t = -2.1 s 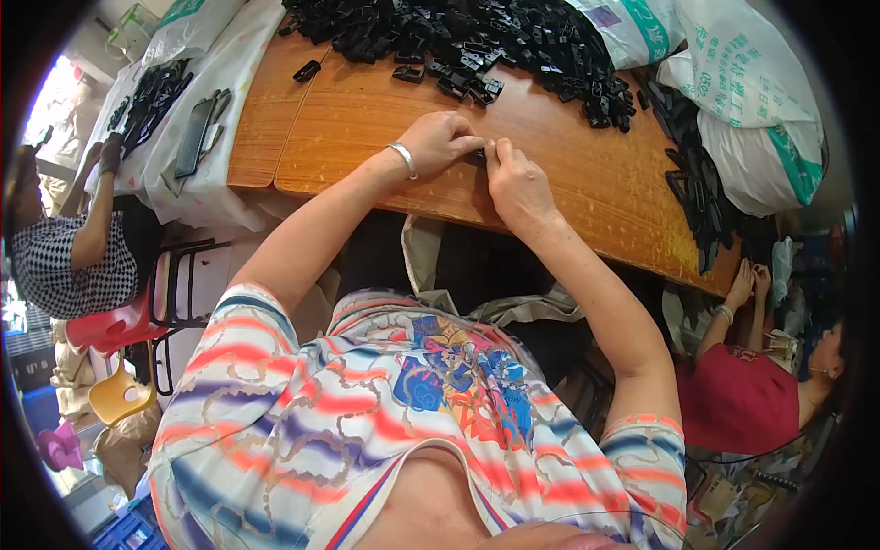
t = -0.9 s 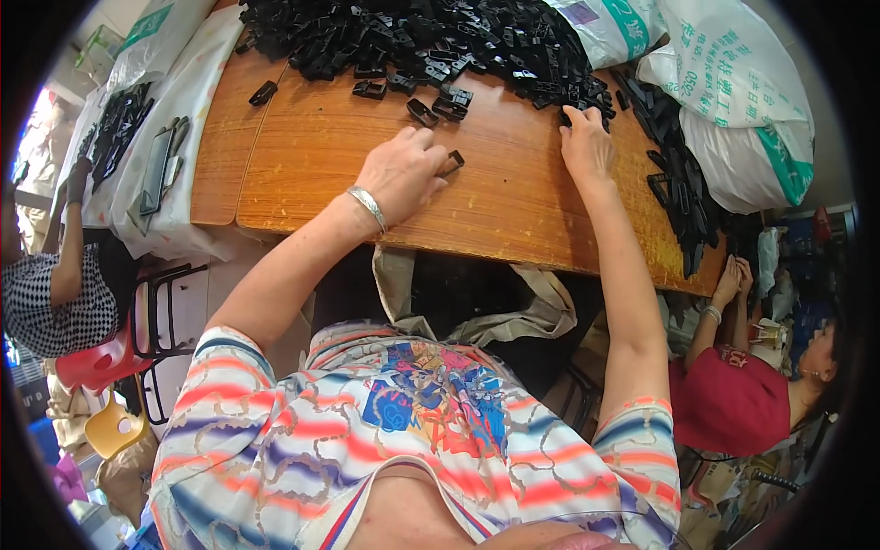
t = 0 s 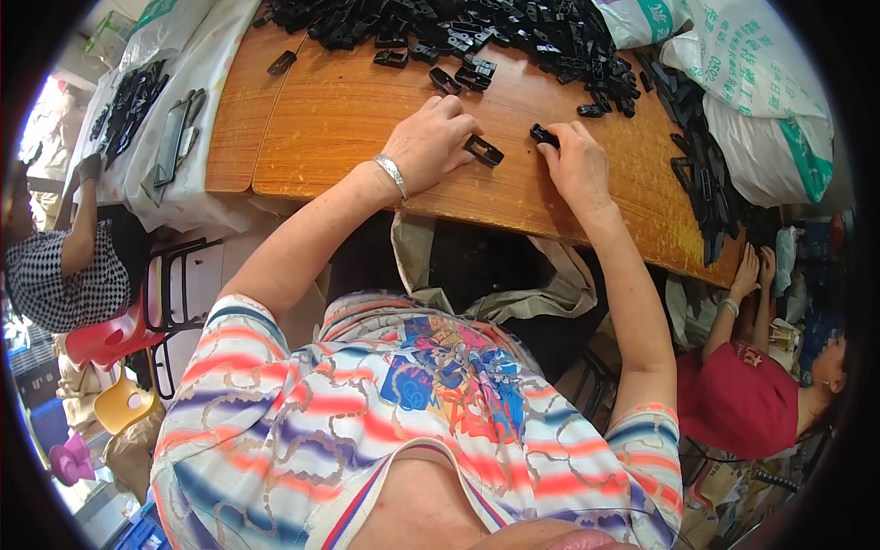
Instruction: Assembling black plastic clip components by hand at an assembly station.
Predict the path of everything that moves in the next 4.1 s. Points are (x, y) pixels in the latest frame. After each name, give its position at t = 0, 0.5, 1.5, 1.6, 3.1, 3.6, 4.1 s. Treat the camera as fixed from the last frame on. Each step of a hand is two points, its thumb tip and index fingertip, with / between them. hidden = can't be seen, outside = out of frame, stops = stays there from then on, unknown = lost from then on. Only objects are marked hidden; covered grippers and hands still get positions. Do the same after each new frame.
black plastic clip lever: (545, 136) (492, 147) hidden hidden hidden hidden hidden
black plastic clip frame: (444, 81) (444, 81) (449, 102) (453, 106) (489, 153) (477, 151) (479, 216)
black plastic clip lever: (590, 110) (590, 110) (590, 110) (590, 110) (512, 139) (486, 146) (486, 220)
left hand: (467, 151)/(477, 131) (467, 153)/(468, 135) (450, 108)/(446, 91) (453, 113)/(447, 96) (504, 124)/(497, 119) (469, 152)/(471, 136) (469, 128)/(472, 111)
right hand: (543, 144)/(548, 131) (493, 156)/(491, 136) (561, 172)/(561, 162) (574, 155)/(573, 143) (507, 149)/(512, 127) (496, 156)/(493, 139) (496, 234)/(491, 208)

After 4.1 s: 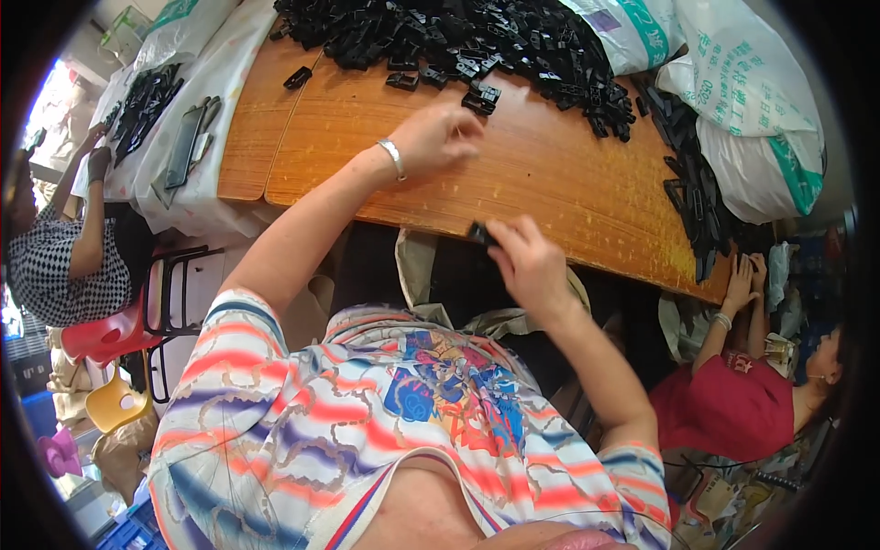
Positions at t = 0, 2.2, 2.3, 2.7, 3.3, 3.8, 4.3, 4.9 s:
black plastic clip frame: (484, 92) (491, 106) (492, 109) (494, 131) (509, 156) (495, 150) (493, 150) hidden
black plastic clip lever: hidden hidden hidden hidden (557, 141) (511, 151) (499, 154) hidden
left hand: (472, 150)/(476, 133) (485, 112)/(478, 97) (486, 117)/(478, 102) (491, 151)/(490, 123) (492, 148)/(511, 143) (489, 161)/(490, 143) (491, 161)/(493, 144) (439, 90)/(439, 76)
right hand: (496, 251)/(492, 227) (541, 187)/(543, 174) (552, 167)/(553, 155) (569, 100)/(573, 87) (553, 148)/(560, 138) (508, 159)/(513, 142) (507, 167)/(504, 144) (490, 269)/(491, 252)

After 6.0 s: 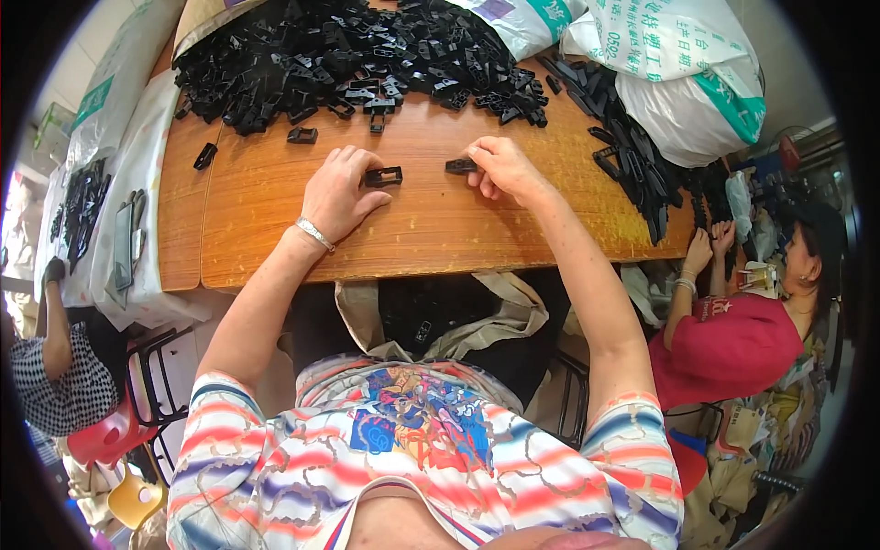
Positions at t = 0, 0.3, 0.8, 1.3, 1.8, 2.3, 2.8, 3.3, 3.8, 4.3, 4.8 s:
black plastic clip lever: (461, 166) (462, 175) (397, 169) (382, 180) hidden hidden hidden hidden hidden hidden hidden
black plastic clip frame: (301, 135) (301, 135) (301, 135) (301, 135) (299, 141) (388, 163) (384, 175) (394, 183) (384, 183) (381, 183) hidden
black plastic clip lever: hidden hidden hidden hidden hidden (453, 105) (450, 148) (451, 165) (400, 176) (388, 183) hidden
left hand: (383, 193)/(373, 167) (375, 190)/(370, 166) (381, 185)/(375, 168) (380, 190)/(371, 174) (301, 148)/(299, 131) (378, 178)/(382, 172) (383, 186)/(391, 166) (375, 169)/(403, 161) (376, 189)/(378, 169) (380, 186)/(381, 167) (376, 131)/(388, 115)
right hand: (465, 148)/(461, 158) (474, 164)/(475, 155) (408, 177)/(402, 161) (401, 190)/(389, 167) (418, 303)/(413, 277) (471, 106)/(460, 97) (446, 158)/(457, 144) (451, 173)/(453, 159) (403, 185)/(403, 167) (400, 193)/(393, 175) (435, 305)/(431, 286)

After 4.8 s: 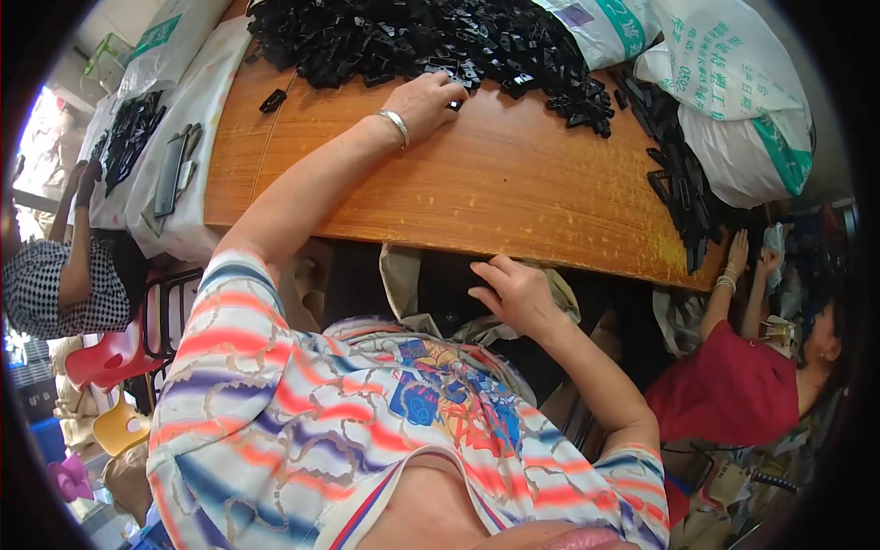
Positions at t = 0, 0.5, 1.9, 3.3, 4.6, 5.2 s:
black plastic clip frame: (455, 103) (470, 146) (448, 145) hidden hidden hidden
black plastic clip lever: hidden (518, 89) (458, 149) hidden hidden hidden
black plastic clip lever: hidden hidden hidden (490, 122) (463, 167) hidden
left hand: (449, 110)/(463, 97) (463, 149)/(460, 143) (446, 151)/(445, 136) (460, 142)/(465, 115) (450, 173)/(454, 155) (449, 88)/(455, 87)
right hand: (477, 287)/(477, 267) (521, 92)/(517, 75) (465, 160)/(461, 139) (490, 127)/(487, 118) (476, 176)/(472, 160) (541, 186)/(541, 179)

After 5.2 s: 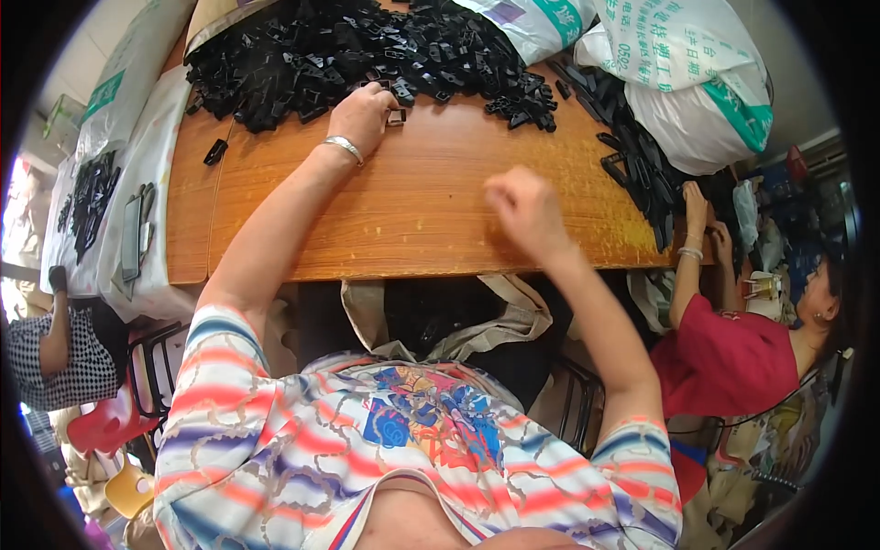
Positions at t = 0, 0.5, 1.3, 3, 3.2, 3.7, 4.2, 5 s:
black plastic clip frame: (395, 117) (390, 167) (395, 162) hidden hidden hidden hidden hidden
black plastic clip lever: hidden (512, 129) (429, 160) hidden hidden hidden hidden hidden
black plastic clip frame: hidden hidden hidden (382, 117) (395, 134) (399, 161) (394, 160) (391, 169)
black plastic clip lever: hidden hidden hidden hidden (513, 115) (484, 152) (470, 161) (397, 171)
left hand: (388, 109)/(395, 107) (387, 166)/(383, 154) (383, 171)/(379, 156) (386, 123)/(375, 105) (401, 144)/(383, 125) (399, 164)/(403, 160) (389, 171)/(397, 138) (388, 177)/(385, 161)
right hand: (492, 195)/(492, 187) (512, 133)/(516, 122) (435, 166)/(435, 152) (499, 171)/(497, 165) (512, 119)/(511, 103) (467, 153)/(484, 139) (473, 166)/(469, 150) (406, 176)/(398, 156)

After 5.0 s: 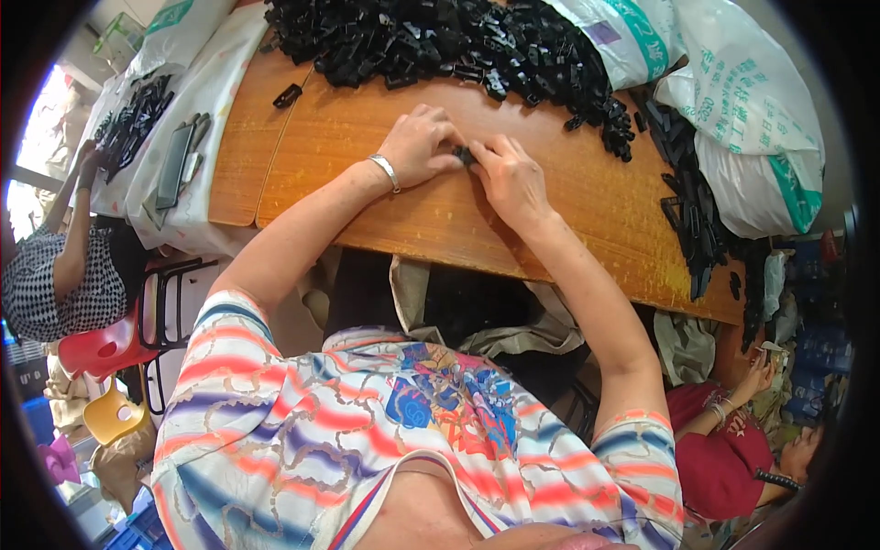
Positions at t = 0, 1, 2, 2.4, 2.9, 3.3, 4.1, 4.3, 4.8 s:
black plastic clip frame: hidden (488, 141) (486, 156) (485, 152) (483, 243) hidden hidden hidden hidden
black plastic clip lever: hidden (532, 95) (501, 142) (497, 152) (491, 247) hidden hidden hidden hidden
black plastic clip frame: hidden (491, 83) (491, 83) (491, 83) (491, 83) (495, 97) (487, 141) (489, 142) (482, 140)
black plastic clip lever: hidden hidden (537, 103) (537, 103) (537, 103) (537, 103) (531, 146) (531, 144) (497, 138)
left hand: (456, 161)/(456, 144) (490, 152)/(487, 121) (472, 156)/(474, 140) (477, 157)/(474, 142) (465, 121)/(477, 105) (486, 99)/(482, 88) (471, 143)/(479, 116) (472, 143)/(473, 125) (475, 147)/(473, 131)
right hand: (477, 164)/(473, 143) (532, 103)/(530, 86) (503, 147)/(506, 132) (496, 162)/(497, 146) (494, 257)/(492, 235) (537, 165)/(533, 159) (535, 159)/(536, 143) (527, 151)/(540, 137) (493, 146)/(494, 132)

